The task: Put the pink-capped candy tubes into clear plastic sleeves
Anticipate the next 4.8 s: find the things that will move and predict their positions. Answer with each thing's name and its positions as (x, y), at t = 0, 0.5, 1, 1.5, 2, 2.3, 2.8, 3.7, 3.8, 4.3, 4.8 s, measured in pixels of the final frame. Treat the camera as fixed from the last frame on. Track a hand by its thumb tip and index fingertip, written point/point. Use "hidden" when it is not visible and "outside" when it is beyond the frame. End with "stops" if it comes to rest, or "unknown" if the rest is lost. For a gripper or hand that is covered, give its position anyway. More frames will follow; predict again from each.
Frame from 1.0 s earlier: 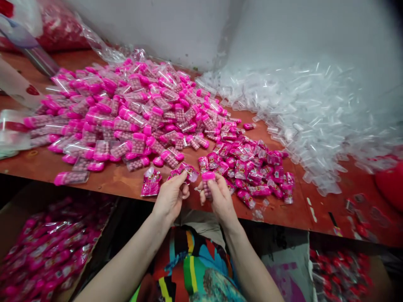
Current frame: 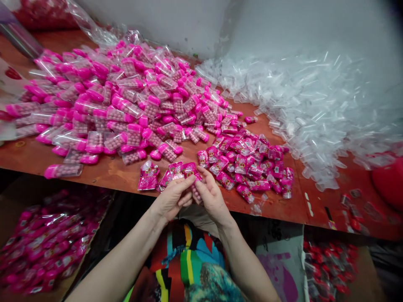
pink-capped candy tube: (197, 188) (192, 180) (192, 178) (250, 156) hidden hidden hidden hidden hidden hidden hidden
pink printed plastic sleeve: (191, 172) (189, 176) (191, 176) (250, 156) hidden hidden hidden hidden hidden hidden hidden
pink-capped candy tube: hidden hidden hidden hidden (192, 133) (202, 132) (195, 168) (196, 169) (193, 172) (198, 174) (201, 172)
left hand: (197, 176)/(196, 190) (197, 179)/(196, 194) (199, 179)/(198, 184) (188, 175)/(191, 172) (171, 181)/(182, 173) (170, 172)/(179, 160) (180, 174)/(181, 168) (176, 175)/(171, 189) (172, 176)/(166, 190) (182, 176)/(185, 183) (181, 177)/(180, 182)
right hand: (196, 180)/(196, 169) (197, 183)/(198, 172) (195, 189)/(196, 176) (246, 163)/(254, 154) (194, 129)/(199, 134) (198, 133)/(199, 134) (187, 170)/(193, 161) (191, 171)/(189, 163) (190, 173)/(187, 165) (186, 175)/(188, 165) (190, 173)/(194, 165)

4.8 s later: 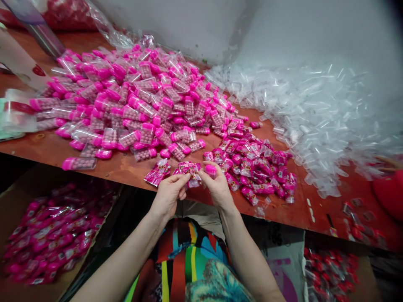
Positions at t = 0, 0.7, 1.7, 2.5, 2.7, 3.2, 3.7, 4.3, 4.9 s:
pink-capped candy tube: (210, 171) (207, 177) (205, 186) (200, 191) (200, 189) (201, 190) (201, 190) (204, 202) (194, 203)
pink printed plastic sleeve: (193, 170) (192, 171) (193, 173) (193, 173) (193, 173) (194, 173) (195, 176) (196, 175) (198, 178)
left hand: (192, 175)/(190, 180) (193, 173)/(191, 179) (191, 172)/(187, 180) (192, 172)/(189, 178) (193, 173)/(190, 179) (198, 177)/(197, 184) (192, 175)/(191, 184) (192, 176)/(187, 187) (197, 180)/(193, 189)
right hand: (200, 172)/(204, 164) (199, 179)/(201, 168) (202, 187)/(206, 178) (201, 190)/(202, 182) (201, 190)/(204, 180) (197, 192)/(201, 177) (199, 194)/(200, 180) (203, 210)/(200, 193) (196, 213)/(191, 199)

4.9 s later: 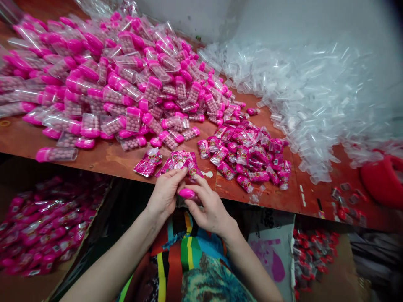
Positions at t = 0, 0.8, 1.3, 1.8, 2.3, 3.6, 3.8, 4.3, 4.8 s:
pink-capped candy tube: (187, 194) (204, 182) (203, 185) (200, 185) (211, 183) (210, 193) (207, 193) (203, 192) (202, 190)
pink printed plastic sleeve: (191, 168) (189, 165) (188, 166) (191, 167) (193, 173) (196, 173) (196, 173) (196, 171) (195, 176)
left hand: (190, 170)/(185, 179) (185, 165)/(182, 176) (185, 165)/(181, 174) (190, 168)/(188, 177) (190, 170)/(188, 180) (193, 172)/(188, 181) (194, 172)/(192, 182) (202, 178)/(200, 185) (202, 179)/(197, 199)
right hand: (188, 204)/(183, 189) (203, 183)/(203, 173) (201, 185)/(202, 174) (198, 186)/(199, 173) (205, 184)/(209, 171) (217, 184)/(213, 177) (214, 185)/(210, 174) (207, 187)/(207, 179) (201, 190)/(203, 177)

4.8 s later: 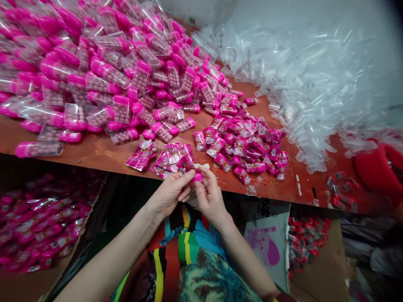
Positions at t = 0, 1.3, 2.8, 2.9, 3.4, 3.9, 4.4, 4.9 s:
pink-capped candy tube: (197, 183) (197, 178) (197, 180) (195, 181) (196, 177) (196, 174) (197, 171) (196, 166)
left hand: (197, 171)/(192, 192) (196, 171)/(198, 182) (201, 176)/(198, 190) (199, 176)/(197, 190) (199, 170)/(196, 182) (201, 175)/(199, 187) (204, 175)/(199, 166) (203, 165)/(196, 155)

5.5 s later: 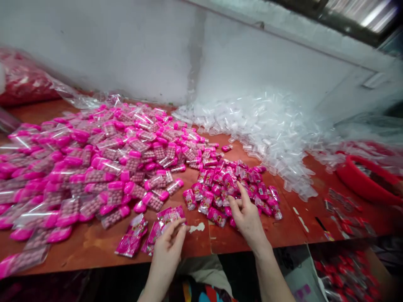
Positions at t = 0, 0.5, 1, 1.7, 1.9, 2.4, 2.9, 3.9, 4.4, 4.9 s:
pink-capped candy tube: hidden (204, 161) (196, 183) (205, 238) (206, 238) (202, 230) (201, 234) (200, 248) (193, 248) (192, 246)
pink printed plastic sleeve: hidden (170, 216) (167, 219) (186, 223) (191, 226) (185, 231) (184, 233) (179, 235) (179, 232) (182, 234)
left hand: (186, 225)/(185, 220) (169, 229)/(172, 219) (172, 228)/(175, 220) (174, 245)/(181, 230) (177, 249)/(187, 235) (188, 242)/(183, 259) (190, 237)/(183, 254) (178, 230)/(176, 248) (181, 234)/(182, 253) (188, 238)/(186, 266)
right hand: (229, 199)/(233, 182) (198, 166)/(197, 166) (198, 185)/(195, 178) (197, 224)/(198, 219) (199, 221)/(199, 216) (193, 235)/(197, 212) (190, 238)/(193, 225) (200, 235)/(198, 228) (193, 241)/(193, 227) (186, 257)/(192, 224)

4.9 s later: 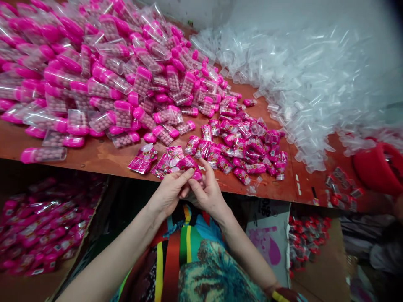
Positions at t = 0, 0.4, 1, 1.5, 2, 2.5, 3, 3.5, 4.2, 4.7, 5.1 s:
pink-capped candy tube: (196, 176) (193, 177) (206, 163) hidden hidden hidden hidden hidden hidden hidden hidden
pink printed plastic sleeve: (188, 165) (189, 165) (204, 160) hidden hidden hidden hidden hidden hidden hidden hidden
pink-capped candy tube: (186, 128) (186, 128) (186, 128) (186, 128) (198, 121) (207, 151) (205, 155) (198, 158) (205, 163) (196, 167) (197, 165)
pink printed plastic sleeve: hidden hidden (174, 157) (174, 157) (171, 151) (188, 153) (189, 156) (183, 156) (178, 151) (181, 153) (183, 157)
left hand: (195, 168)/(189, 188) (194, 169)/(193, 187) (203, 176)/(207, 181) (170, 168)/(176, 159) (166, 158)/(172, 151) (182, 164)/(179, 152) (197, 162)/(185, 177) (189, 157)/(181, 172) (180, 150)/(176, 162) (180, 150)/(178, 164) (183, 156)/(183, 167)
right hand: (190, 182)/(198, 160) (198, 180)/(195, 166) (213, 167)/(209, 163) (192, 127)/(189, 129) (193, 120)/(195, 117) (195, 154)/(201, 146) (194, 157)/(200, 150) (188, 161)/(193, 151) (205, 156)/(199, 158) (199, 164)/(194, 155) (201, 164)/(198, 152)

